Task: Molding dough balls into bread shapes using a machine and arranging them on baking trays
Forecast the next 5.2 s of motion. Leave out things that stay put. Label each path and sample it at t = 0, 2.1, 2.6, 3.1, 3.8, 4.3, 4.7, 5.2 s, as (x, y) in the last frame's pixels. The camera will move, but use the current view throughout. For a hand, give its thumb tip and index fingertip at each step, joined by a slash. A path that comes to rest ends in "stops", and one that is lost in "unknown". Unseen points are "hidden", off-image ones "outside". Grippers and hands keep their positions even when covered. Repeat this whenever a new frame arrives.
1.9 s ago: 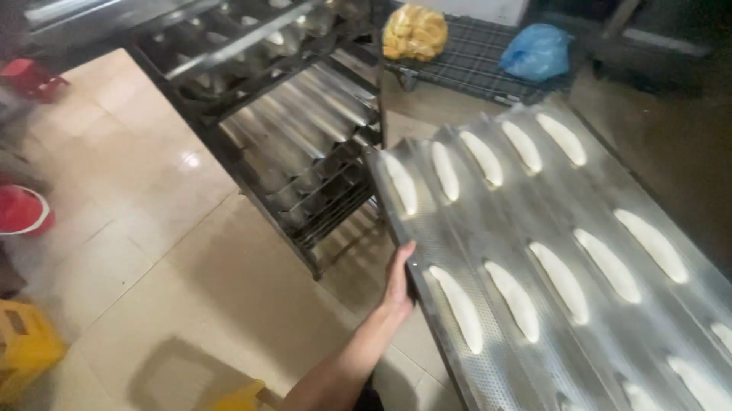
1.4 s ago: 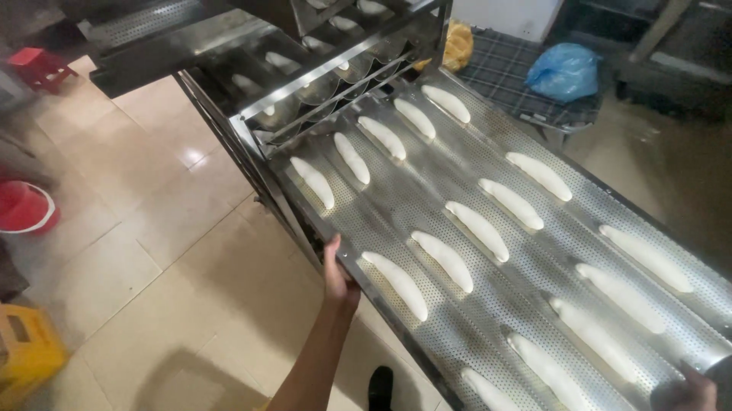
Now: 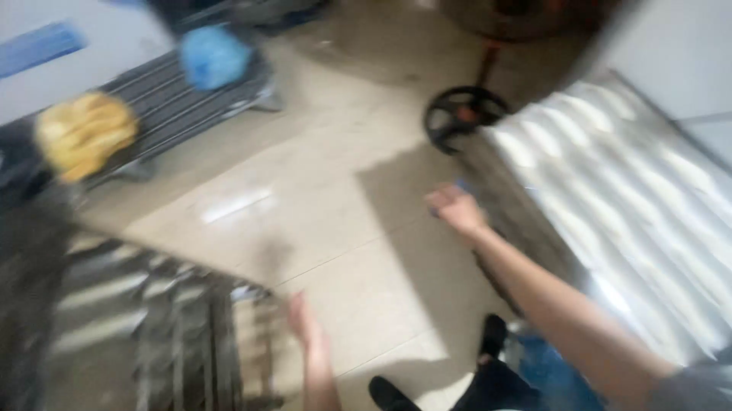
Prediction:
perforated baguette tray with dough: (623, 217) (556, 149) (518, 122) (491, 123) (418, 121) (415, 101) hidden hidden
grooved metal baguette tray: hidden hidden hidden hidden outside outside (344, 85) (590, 215)
left hand: (304, 295)/(300, 303) (442, 186)/(441, 185) (413, 163)/(400, 173) (386, 170)/(380, 170) unknown

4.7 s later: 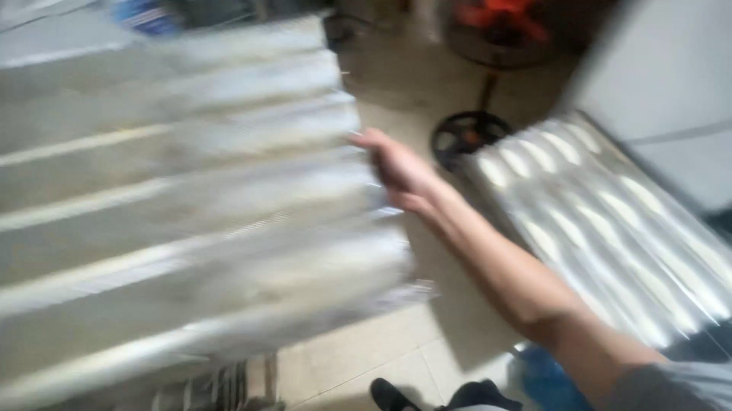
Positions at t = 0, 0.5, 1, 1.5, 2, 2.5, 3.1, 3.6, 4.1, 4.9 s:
grooved metal baguette tray: (183, 205) (506, 261) (530, 234) (534, 223) (660, 268) hidden hidden hidden hidden hidden
right hand: (340, 132)/(340, 126) (697, 355)/(682, 361) (660, 336)/(658, 343) (666, 313)/(663, 324) outside unknown

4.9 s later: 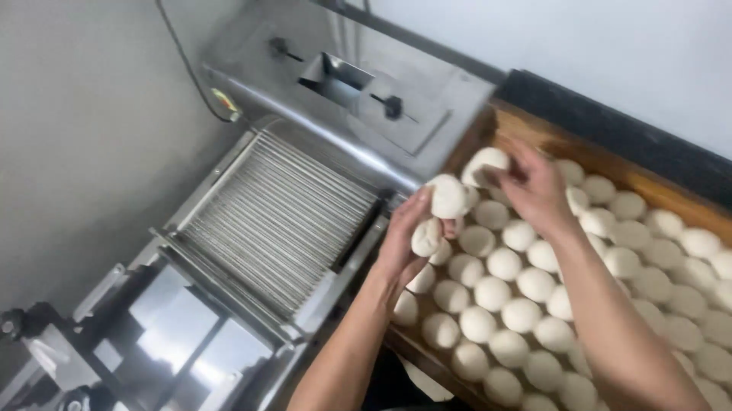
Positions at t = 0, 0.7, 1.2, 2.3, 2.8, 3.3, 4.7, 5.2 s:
round dough ball: (447, 196) (327, 98) hidden hidden hidden hidden hidden hidden
round dough ball: (428, 236) (341, 134) (328, 109) hidden hidden hidden hidden hidden
round dough ball: hidden hidden hidden outside (701, 247) (511, 123) hidden hidden
round dough ball: hidden hidden hidden (569, 174) (506, 169) (424, 162) (334, 68) hidden
round dough ball: hidden hidden hidden (467, 174) (469, 165) (449, 135) hidden hidden
left hand: (432, 193)/(451, 190) (306, 102)/(336, 104) (285, 108)/(328, 96) (575, 183)/(562, 165) (546, 155)/(520, 154) (452, 134)/(438, 126) (272, 109)/(314, 103) (194, 297)/(230, 285)
right hand: (493, 176)/(502, 142) (328, 103)/(334, 82) (327, 92)/(329, 79) outside unknown

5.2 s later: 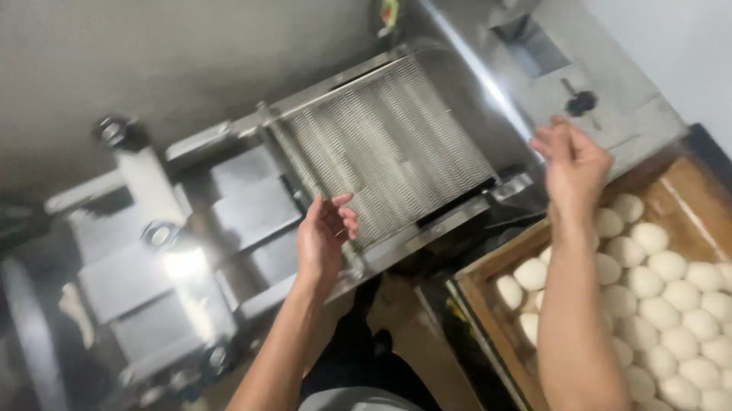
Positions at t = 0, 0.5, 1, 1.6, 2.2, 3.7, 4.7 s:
shaped dough log: (75, 311) (75, 311) (5, 341) outside outside stops
shaped dough log: hidden hidden hidden (11, 347) (34, 322) outside outside
shaped dough log: hidden hidden hidden (172, 282) (172, 282) outside outside
left hand: (319, 195)/(350, 198) outside outside outside outside outside outside
right hand: (553, 129)/(543, 123) (108, 327)/(118, 313) (2, 353)/(15, 340) outside (38, 321)/(47, 307) outside outside

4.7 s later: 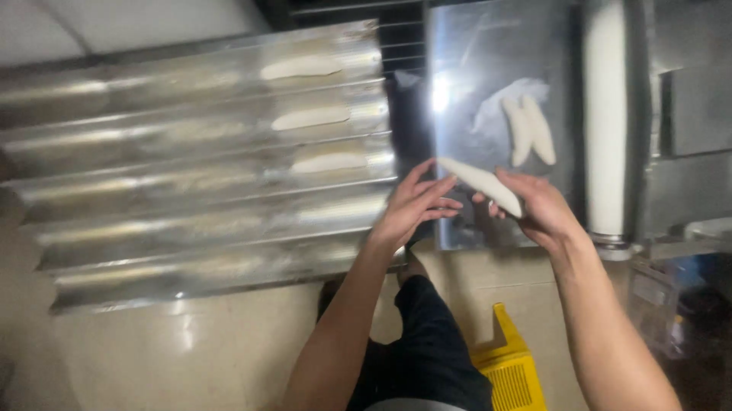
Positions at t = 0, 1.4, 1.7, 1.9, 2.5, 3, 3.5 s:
shaped dough log: (483, 185) (344, 205) stops
shaped dough log: (518, 130) (416, 244) (348, 249) stops
shaped dough log: (540, 129) (540, 129) (540, 129) (540, 129) (337, 137) (180, 82) (214, 120)
left hand: (450, 183)/(437, 167) (395, 242)/(397, 229) (332, 247)/(325, 242) (321, 240)/(308, 241) (321, 118)/(326, 114) (182, 76)/(174, 74) (502, 200)/(503, 192)
right hand: (494, 170)/(483, 183) (443, 243)/(427, 236) (380, 247)/(378, 236) (490, 169)/(499, 161) (347, 148)/(339, 121) (238, 89)/(227, 66) outside

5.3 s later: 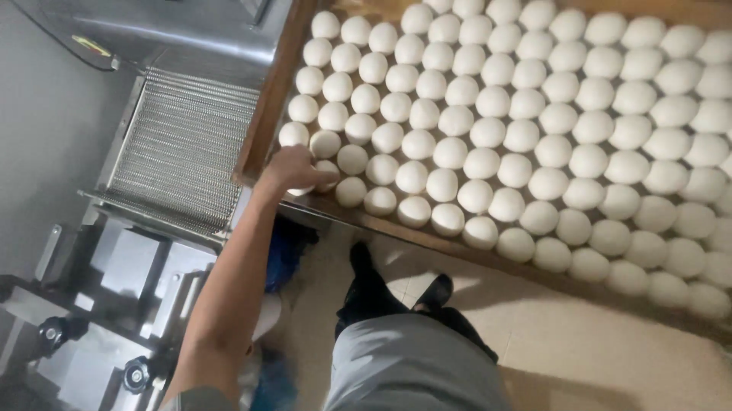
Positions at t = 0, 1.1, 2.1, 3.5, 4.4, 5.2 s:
round dough ball: (299, 185) (143, 57) hidden hidden hidden hidden
round dough ball: (325, 175) (133, 25) hidden hidden hidden hidden
round dough ball: (414, 211) hidden hidden (383, 200) (171, 31) hidden
round dough ball: (381, 201) hidden hidden hidden (177, 58) outside
left hand: (342, 181)/(309, 174) (111, 21)/(144, 22) (161, 72)/(191, 74) (368, 201)/(359, 184) (113, 16)/(146, 17) (92, 24)/(142, 11)

